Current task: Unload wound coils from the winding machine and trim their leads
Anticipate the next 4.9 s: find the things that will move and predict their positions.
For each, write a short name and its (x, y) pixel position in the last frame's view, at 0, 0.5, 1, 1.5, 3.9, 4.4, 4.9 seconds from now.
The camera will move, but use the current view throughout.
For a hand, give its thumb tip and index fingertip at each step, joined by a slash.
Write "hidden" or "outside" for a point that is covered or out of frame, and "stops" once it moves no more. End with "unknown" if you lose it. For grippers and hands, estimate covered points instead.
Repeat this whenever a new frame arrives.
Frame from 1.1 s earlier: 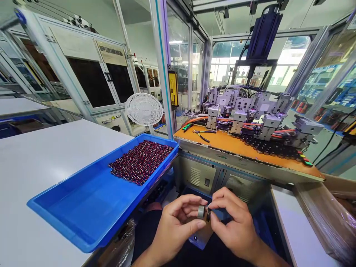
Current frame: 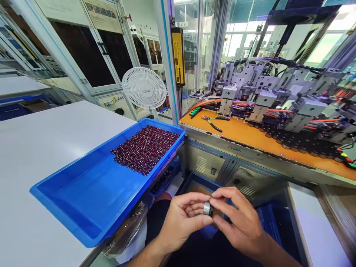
silver metal cylindrical ring: (207, 208) (210, 207) (209, 206) (210, 209) hidden hidden (232, 198)

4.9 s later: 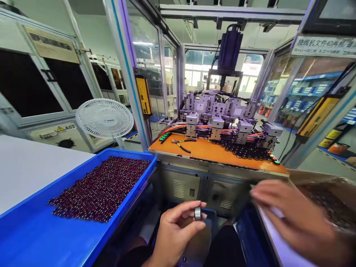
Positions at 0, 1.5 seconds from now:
silver metal cylindrical ring: (198, 214) (194, 227)
left hand: (205, 224)/(201, 205) (202, 237)/(195, 215)

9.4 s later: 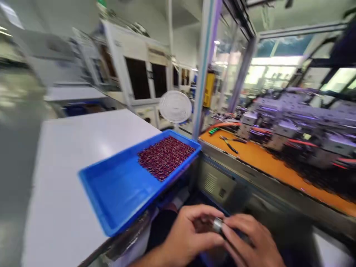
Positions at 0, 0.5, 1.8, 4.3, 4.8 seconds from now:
left hand: (230, 252)/(227, 223) (226, 247)/(224, 217) (220, 249)/(221, 222) unknown
right hand: (233, 242)/(224, 236) (231, 234)/(225, 228) (223, 233)/(220, 227) unknown

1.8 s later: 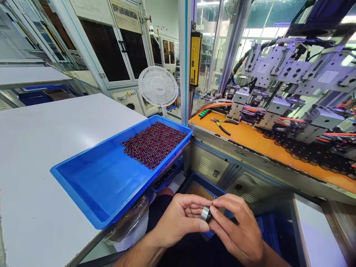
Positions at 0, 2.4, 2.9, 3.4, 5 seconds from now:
silver metal cylindrical ring: (205, 214) hidden hidden (201, 205) hidden

